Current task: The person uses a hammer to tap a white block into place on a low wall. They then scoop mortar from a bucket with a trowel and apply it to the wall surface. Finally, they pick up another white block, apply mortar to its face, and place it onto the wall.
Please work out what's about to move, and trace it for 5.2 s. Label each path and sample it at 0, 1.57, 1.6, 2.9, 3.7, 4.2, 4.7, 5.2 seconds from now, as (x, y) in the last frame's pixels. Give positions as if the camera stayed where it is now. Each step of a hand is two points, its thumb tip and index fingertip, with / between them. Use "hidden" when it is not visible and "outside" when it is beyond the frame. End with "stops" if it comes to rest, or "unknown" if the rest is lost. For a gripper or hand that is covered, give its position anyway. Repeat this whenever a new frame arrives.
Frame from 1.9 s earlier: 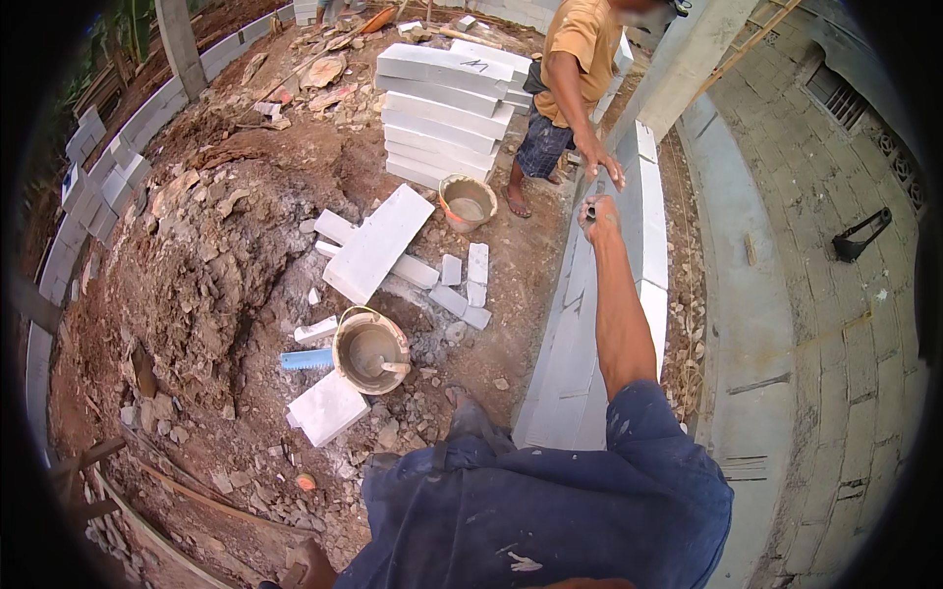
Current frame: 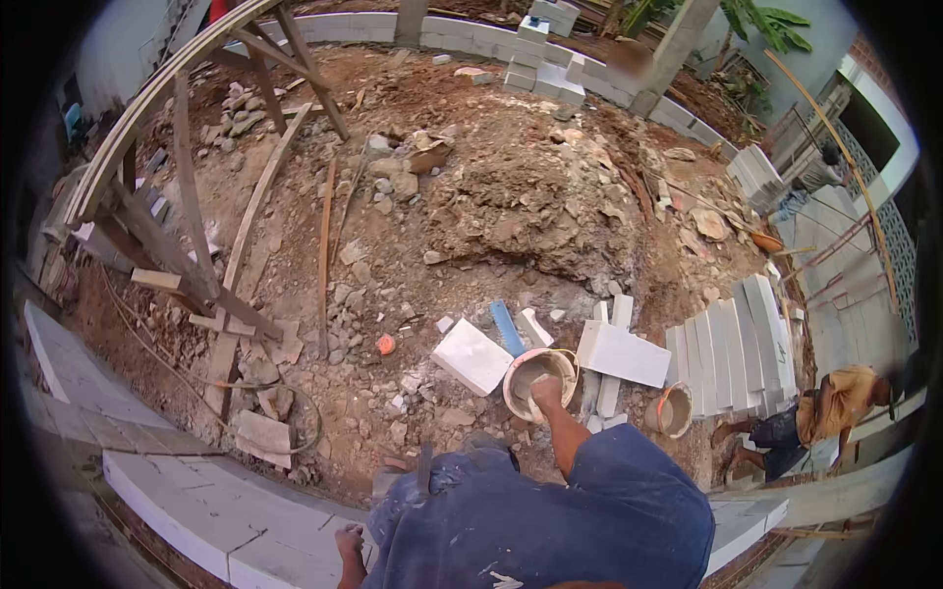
left hand: (367, 521)/(366, 519) (208, 460)/(211, 463) (201, 454)/(202, 456) (133, 397)/(135, 397) (159, 327)/(165, 329) (272, 327)/(282, 323) (360, 331)/(361, 331) (412, 386)/(412, 381)
right hand: (540, 389)/(544, 391) (237, 300)/(240, 300) (242, 307)/(246, 307) (133, 287)/(140, 291) (208, 454)/(208, 460) (325, 500)/(326, 499) (395, 543)/(390, 542) (519, 436)/(521, 443)

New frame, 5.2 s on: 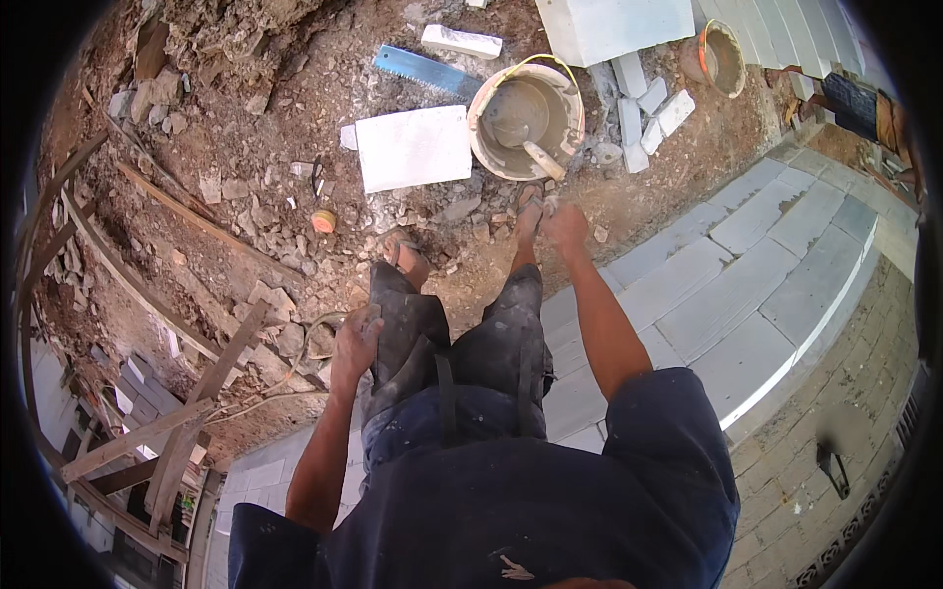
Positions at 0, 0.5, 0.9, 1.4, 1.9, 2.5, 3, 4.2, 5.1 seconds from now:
mortar bucket with yellow handle: (526, 121) (526, 121) (524, 125) (526, 126) (525, 126) (529, 130) (530, 130) (543, 130) (493, 271)
wooden-handled trowel: (528, 146) (528, 146) (535, 94) (548, 111) (508, 153) (549, 169) (558, 118) (556, 147) (550, 241)
left hand: (376, 324)/(372, 310) (459, 194)/(450, 194) (481, 109)/(469, 110) (486, 92)/(476, 94) (482, 94)/(468, 92) (472, 103)/(456, 95) (473, 100)/(464, 96) (507, 129)/(494, 126) (473, 309)/(465, 300)
right hand: (544, 214)/(552, 216) (560, 160)/(562, 145) (562, 102)/(539, 92) (575, 128)/(576, 124) (526, 148)/(511, 153) (548, 171)/(549, 180) (552, 142)/(555, 140) (558, 163)/(557, 160) (565, 242)/(570, 228)

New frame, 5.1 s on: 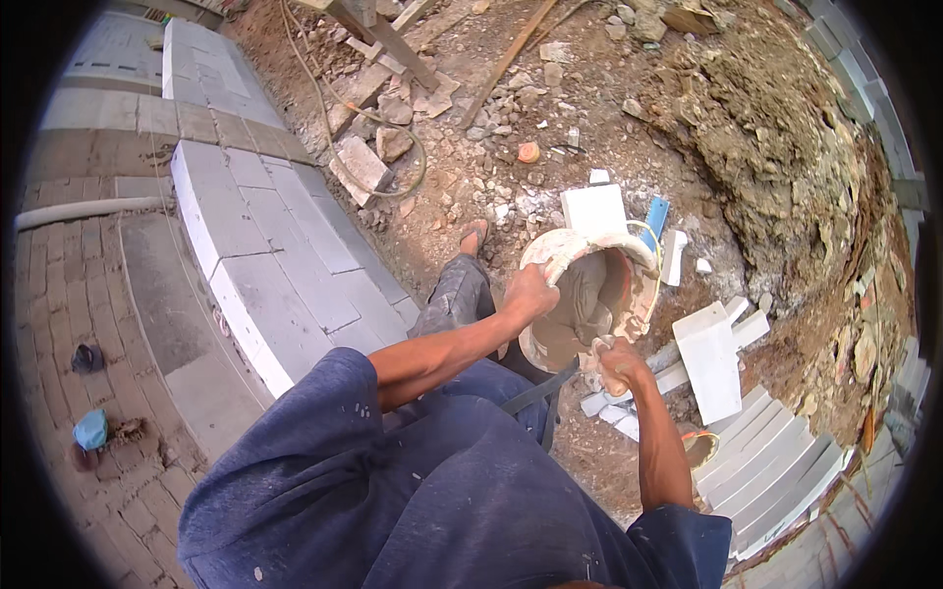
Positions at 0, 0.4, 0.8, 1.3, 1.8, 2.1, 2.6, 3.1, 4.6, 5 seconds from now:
mortar bucket with yellow handle: (589, 299) (484, 225) (341, 159) (268, 113) (242, 54) (255, 44) (220, 37) (207, 27) (190, 36) (211, 43)
wooden-handled trowel: (592, 336) (503, 234) (352, 183) (299, 128) (267, 60) (250, 36) (235, 38) (217, 23) (185, 49) (194, 51)
left hand: (544, 290)/(539, 282) (438, 248)/(436, 249) (325, 200)/(330, 197) (260, 143)/(263, 141) (230, 79)/(232, 79) (244, 69)/(246, 69) (213, 50)/(217, 55) (206, 34)/(209, 41) (200, 18)/(203, 19) (222, 18)/(223, 19)
right hand: (595, 346)/(596, 349) (507, 267)/(522, 255) (363, 184)/(378, 175) (295, 119)/(308, 120) (272, 59)/(284, 54) (250, 34)/(254, 36) (236, 30)/(243, 29) (223, 15)/(227, 14) (179, 47)/(181, 53) (187, 49)/(189, 53)

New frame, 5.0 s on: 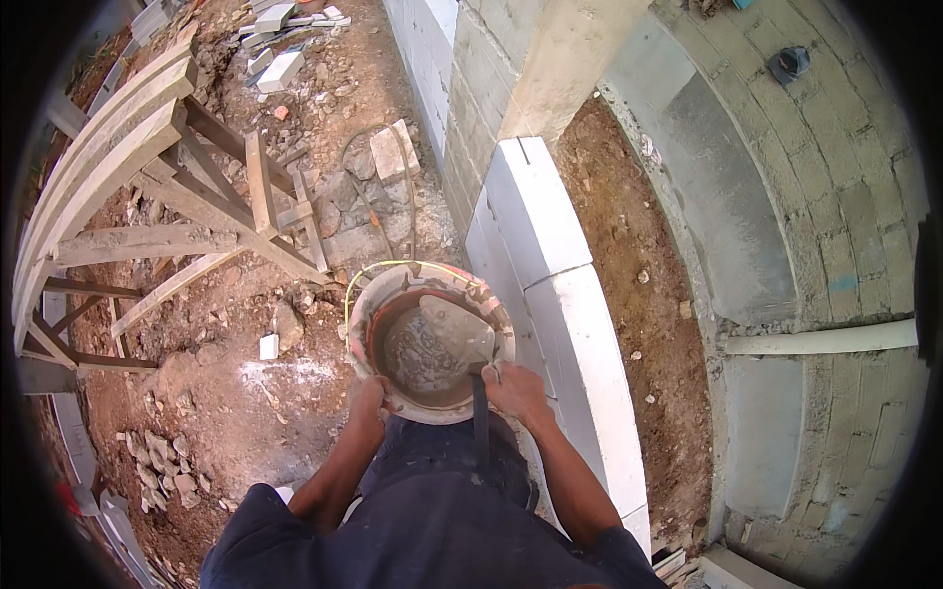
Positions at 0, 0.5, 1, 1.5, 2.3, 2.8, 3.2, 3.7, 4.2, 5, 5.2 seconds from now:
mortar bucket with yellow handle: (430, 342) (370, 322) (378, 311) (445, 268) (430, 288) (415, 282) (413, 276) (419, 289) (440, 304) (469, 331) (476, 326)
wooden-handled trowel: (464, 342) (391, 314) (402, 319) (569, 229) (548, 205) (514, 160) (508, 161) (517, 162) (502, 297) (487, 348) (500, 342)
left hand: (386, 383)/(384, 380) (337, 352)/(333, 348) (338, 340)/(337, 336) (396, 307)/(398, 300) (386, 320)/(387, 316) (378, 319)/(378, 312) (378, 305)/(379, 302) (381, 322)/(381, 315) (400, 334)/(401, 328) (428, 369)/(426, 362) (430, 359)/(429, 348)
right hand: (483, 371)/(497, 379) (410, 334)/(419, 343) (420, 344)/(435, 354) (562, 274)/(561, 271) (539, 208)/(527, 212) (495, 146)/(491, 152) (487, 146)/(482, 156) (503, 154)/(493, 157) (506, 322)/(510, 320) (496, 386)/(513, 381) (507, 377)/(521, 372)

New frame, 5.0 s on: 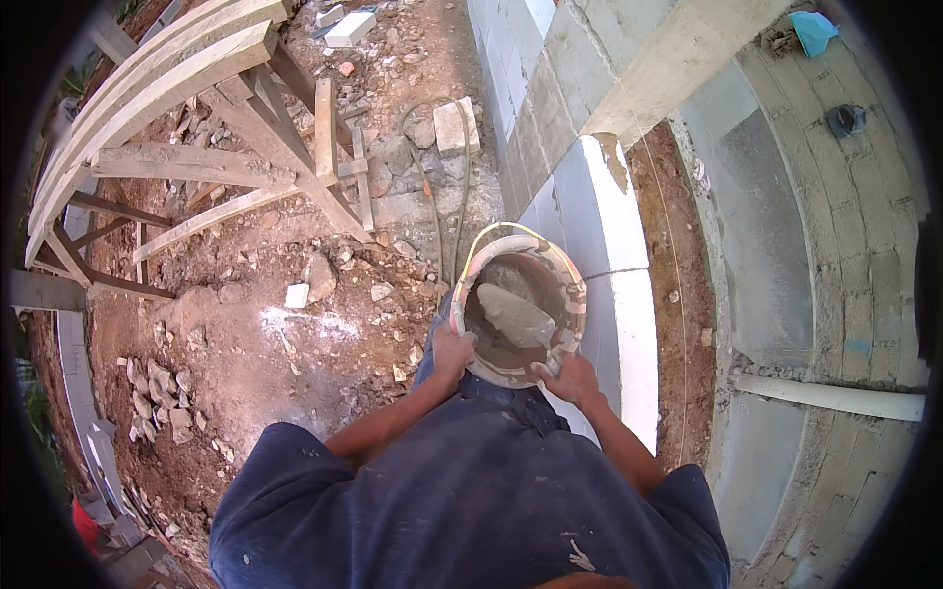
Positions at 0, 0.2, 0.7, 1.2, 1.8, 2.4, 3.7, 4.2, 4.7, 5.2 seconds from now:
mortar bucket with yellow handle: (517, 309) (525, 305) (507, 296) (501, 294) (507, 304) (526, 333) (517, 312) (512, 304) (509, 312) (529, 336)
wooden-handled trowel: (530, 328) (543, 324) (635, 205) (636, 254) (637, 261) (517, 355) (649, 235) (663, 255) (588, 309) (520, 362)
left hand: (470, 339)/(468, 333) (474, 330)/(475, 319) (463, 324)/(460, 314) (461, 323)/(460, 314) (464, 329)/(462, 322) (474, 356)/(471, 337) (471, 338)/(463, 330) (462, 324)/(448, 306) (465, 333)/(459, 326) (481, 353)/(475, 346)
right hand: (533, 367)/(549, 365) (545, 360)/(557, 357) (626, 230)/(624, 240) (627, 284)/(639, 291) (625, 291)/(636, 294) (516, 384)/(525, 385) (641, 260)/(648, 270) (643, 281)/(653, 290) (595, 348)/(606, 348) (525, 388)/(533, 388)

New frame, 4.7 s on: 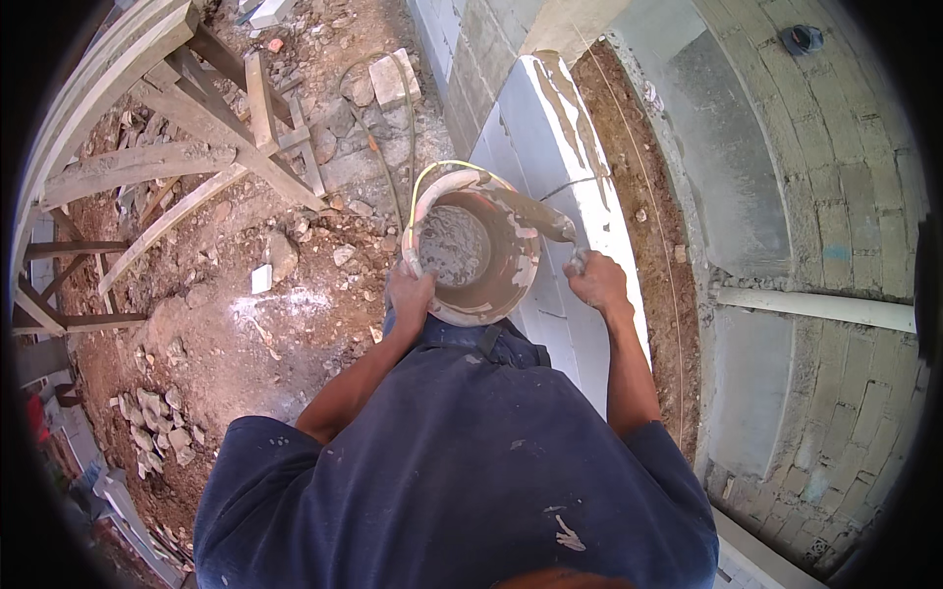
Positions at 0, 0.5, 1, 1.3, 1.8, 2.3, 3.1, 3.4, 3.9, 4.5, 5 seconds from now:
mortar bucket with yellow handle: (471, 246) (496, 265) (486, 255) (488, 260) (481, 261) (486, 271) (477, 269) (486, 268) (499, 281) (494, 268) (493, 288)
wooden-handled trowel: (553, 228) (493, 296) (557, 256) (616, 239) (622, 279) (507, 269) (576, 280) (628, 274) (564, 310) (507, 287) (648, 353)
left hand: (430, 275)/(423, 270) (449, 291)/(442, 286) (443, 281)/(442, 264) (442, 279)/(439, 264) (437, 270)/(432, 261) (440, 295)/(432, 288) (428, 288)/(428, 271) (440, 275)/(433, 264) (453, 282)/(459, 266) (447, 280)/(450, 250) (440, 281)/(445, 248)
right hand: (567, 266)/(579, 266) (503, 321)/(512, 321) (561, 283)/(562, 299) (611, 274)/(616, 282) (616, 319)/(623, 319) (503, 305)/(509, 303) (576, 313)/(564, 316) (620, 310)/(625, 310) (562, 343)/(573, 337) (511, 328)/(516, 333) (640, 389)/(645, 389)

